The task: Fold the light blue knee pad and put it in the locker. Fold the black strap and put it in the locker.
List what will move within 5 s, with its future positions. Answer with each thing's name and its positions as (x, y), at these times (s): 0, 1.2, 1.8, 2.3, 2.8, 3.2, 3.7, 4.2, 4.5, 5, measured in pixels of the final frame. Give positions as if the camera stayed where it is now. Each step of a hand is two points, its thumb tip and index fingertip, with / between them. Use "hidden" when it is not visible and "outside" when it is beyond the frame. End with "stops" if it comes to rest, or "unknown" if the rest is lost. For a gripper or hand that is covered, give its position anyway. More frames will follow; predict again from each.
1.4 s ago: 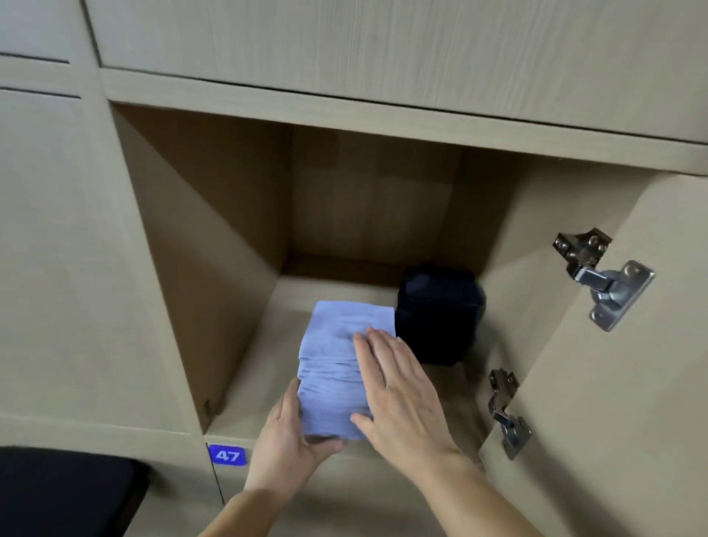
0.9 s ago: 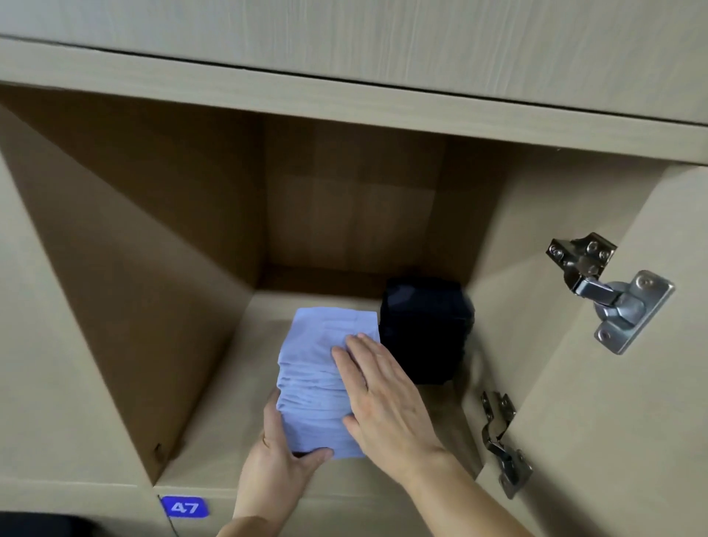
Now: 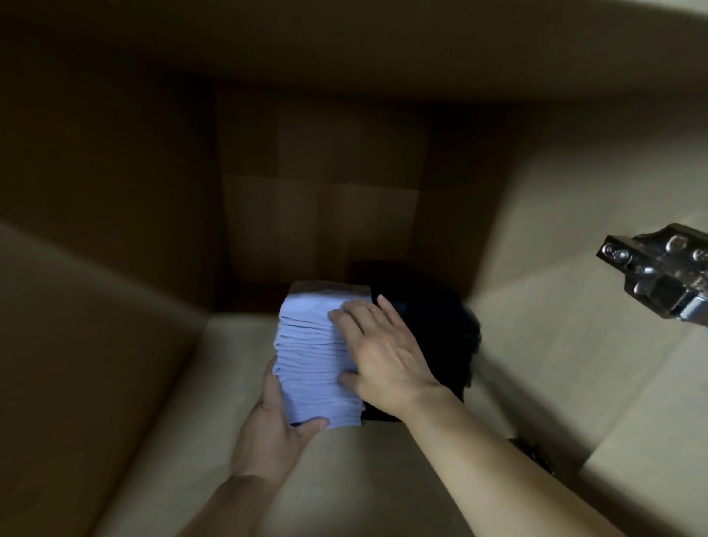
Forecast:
stack of folded light blue knee pads: (317, 357) (327, 349) (292, 401) stops
right hand: (341, 366)/(328, 304) (202, 534)/(214, 390) unknown

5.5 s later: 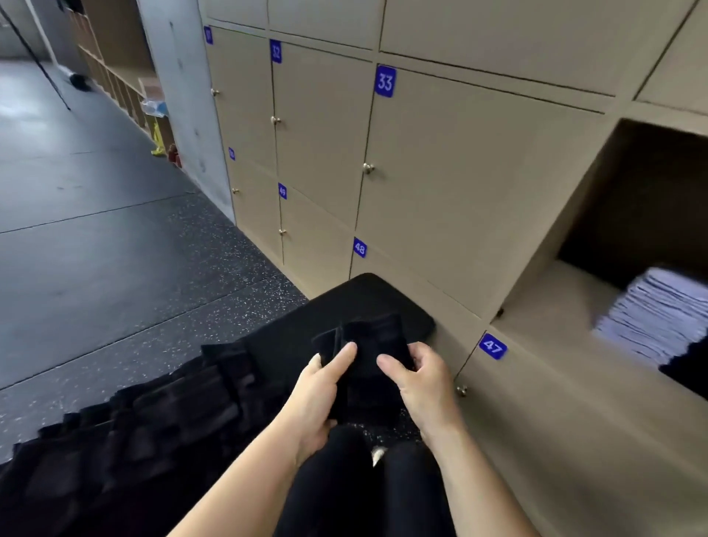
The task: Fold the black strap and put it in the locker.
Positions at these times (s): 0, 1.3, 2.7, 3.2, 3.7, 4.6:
folded black strap: (374, 354) (552, 324) (537, 312) (553, 311) hidden hidden
folded black strap: (327, 352) (514, 358) (499, 345) (506, 353) (564, 324) (539, 319)
folded black strap: hidden (485, 326) (467, 318) (464, 325) (493, 331) (475, 330)
left hand: (358, 342)/(361, 346) (495, 331)/(499, 329) (480, 325)/(484, 321) (479, 332)/(480, 338) (479, 318)/(481, 320) (462, 319)/(464, 319)
right hand: (375, 355)/(380, 351) (566, 333)/(569, 330) (548, 328)/(557, 324) (519, 364)/(527, 361) (582, 337)/(587, 331) (558, 318)/(562, 317)

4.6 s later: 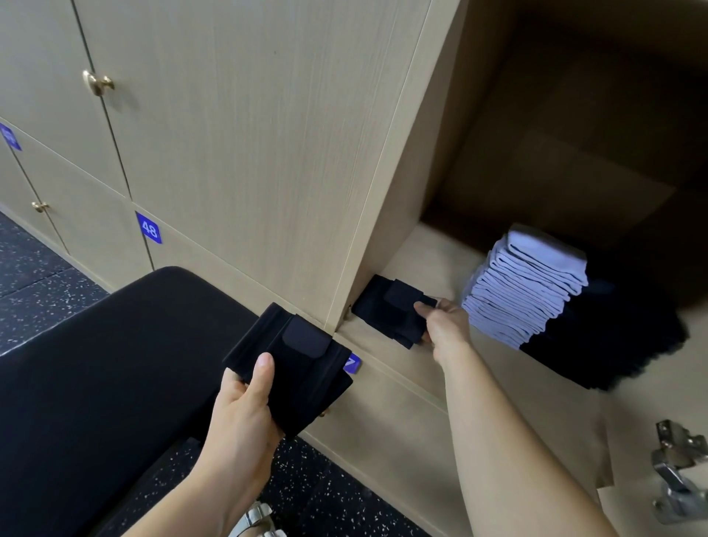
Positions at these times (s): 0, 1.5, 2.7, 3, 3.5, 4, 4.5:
folded black strap: (292, 365) (365, 453) (426, 302) (398, 307) (394, 308) (393, 307) (409, 320)
folded black strap: hidden (266, 491) (321, 374) (316, 369) (314, 369) (321, 372) (354, 391)
left hand: (268, 351)/(277, 348) (315, 432)/(321, 404) (305, 357)/(298, 340) (302, 356)/(296, 343) (300, 357)/(294, 343) (308, 358)/(301, 345) (335, 369)/(326, 356)
right hand: (416, 307)/(420, 305) (364, 364)/(352, 355) (443, 317)/(448, 334) (414, 316)/(420, 320) (399, 312)/(410, 319) (388, 320)/(420, 316) (377, 395)/(369, 384)

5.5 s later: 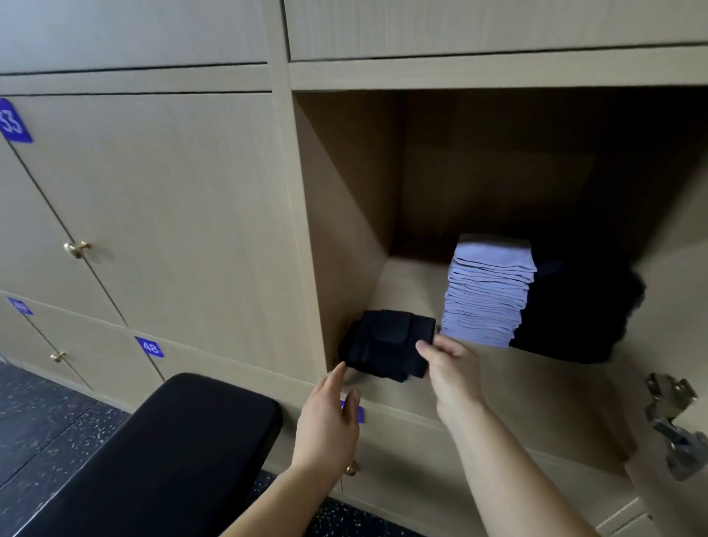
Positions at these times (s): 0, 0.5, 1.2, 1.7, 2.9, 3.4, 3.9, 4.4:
folded black strap: (393, 340) (378, 347) (373, 345) (373, 351) stops
left hand: (354, 382)/(342, 350) (360, 387)/(350, 356) (337, 398)/(328, 359) outside unknown
right hand: (415, 348)/(421, 355) (398, 341)/(399, 346) (375, 370)/(393, 335) outside outside outside outside outside

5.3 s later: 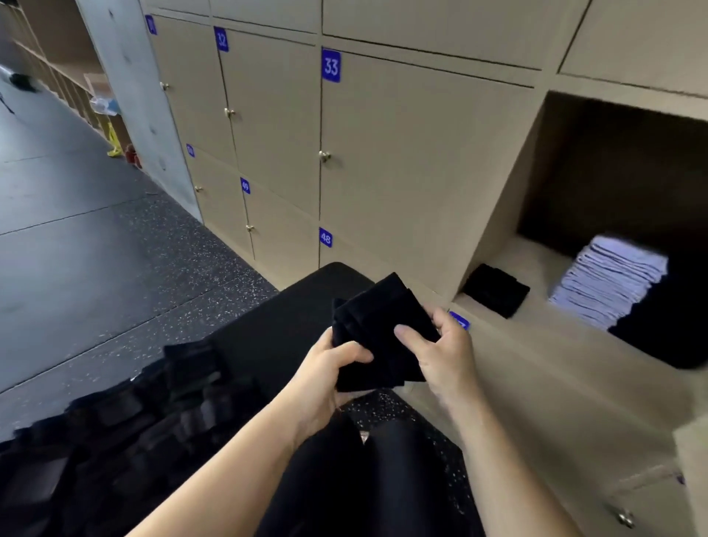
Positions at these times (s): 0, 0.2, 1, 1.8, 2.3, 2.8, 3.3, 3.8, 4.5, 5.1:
folded black strap: (387, 323) (436, 337) (486, 330) (500, 346) (503, 347) (536, 279) (506, 277) (500, 281) (508, 274) (508, 274)
folded black strap: hidden hidden hidden (455, 331) (456, 320) (439, 309) (434, 312) (433, 318) (452, 325) (488, 323)
left hand: (369, 356)/(370, 329) (439, 342)/(431, 336) (487, 331)/(475, 325) (485, 340)/(479, 332) (469, 313)/(468, 313) (449, 304)/(444, 301) (443, 307)/(436, 306) (443, 312)/(438, 312) (463, 320)/(457, 316) (472, 319)/(467, 321)
right hand: (397, 327)/(402, 308) (450, 343)/(449, 327) (498, 326)/(498, 309) (488, 315)/(484, 302) (514, 327)/(508, 321) (552, 295)/(559, 295) (520, 287)/(528, 289) (520, 287)/(525, 295) (472, 295)/(469, 286) (519, 304)/(523, 302)

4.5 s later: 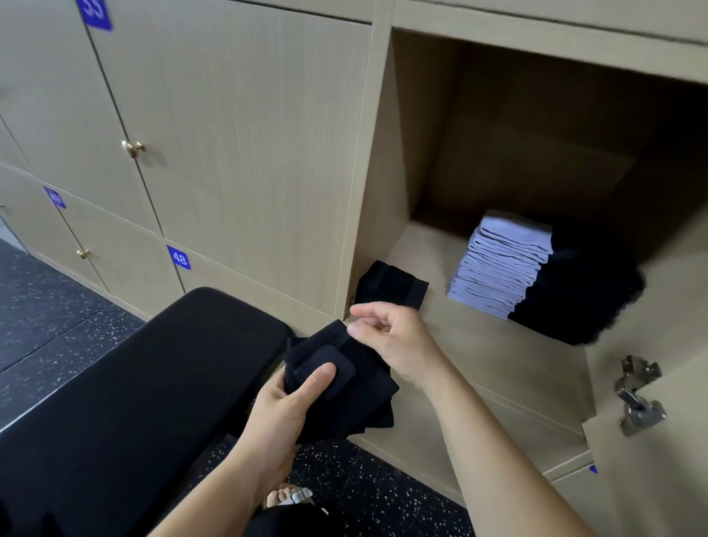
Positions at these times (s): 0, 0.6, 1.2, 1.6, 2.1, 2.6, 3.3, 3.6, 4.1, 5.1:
folded black strap: (330, 371) (372, 377) (397, 369) (406, 313) (401, 269) (393, 283) (390, 292) stops
folded black strap: hidden (339, 420) (357, 356) (357, 351) (337, 340) (335, 346) (340, 342) (355, 355) (386, 405) (417, 281)
folded black strap: hidden (289, 382) (321, 351) (312, 332) (290, 330) (289, 333) (292, 333) (297, 350) (311, 379) (316, 350)
left hand: (335, 371)/(334, 359) (337, 385)/(338, 378) (351, 360)/(359, 353) (341, 337)/(344, 334) (315, 334)/(318, 330) (315, 339)/(317, 336) (318, 335)/(321, 333) (330, 352)/(331, 347) (348, 379)/(342, 368) (327, 345)/(319, 336)
right hand: (349, 326)/(347, 310) (405, 332)/(409, 331) (409, 350)/(402, 347) (428, 302)/(426, 301) (420, 276)/(429, 277) (418, 277)/(422, 282) (412, 306)/(415, 300) (364, 360)/(370, 383) (395, 382)/(391, 389) (435, 295)/(438, 299)

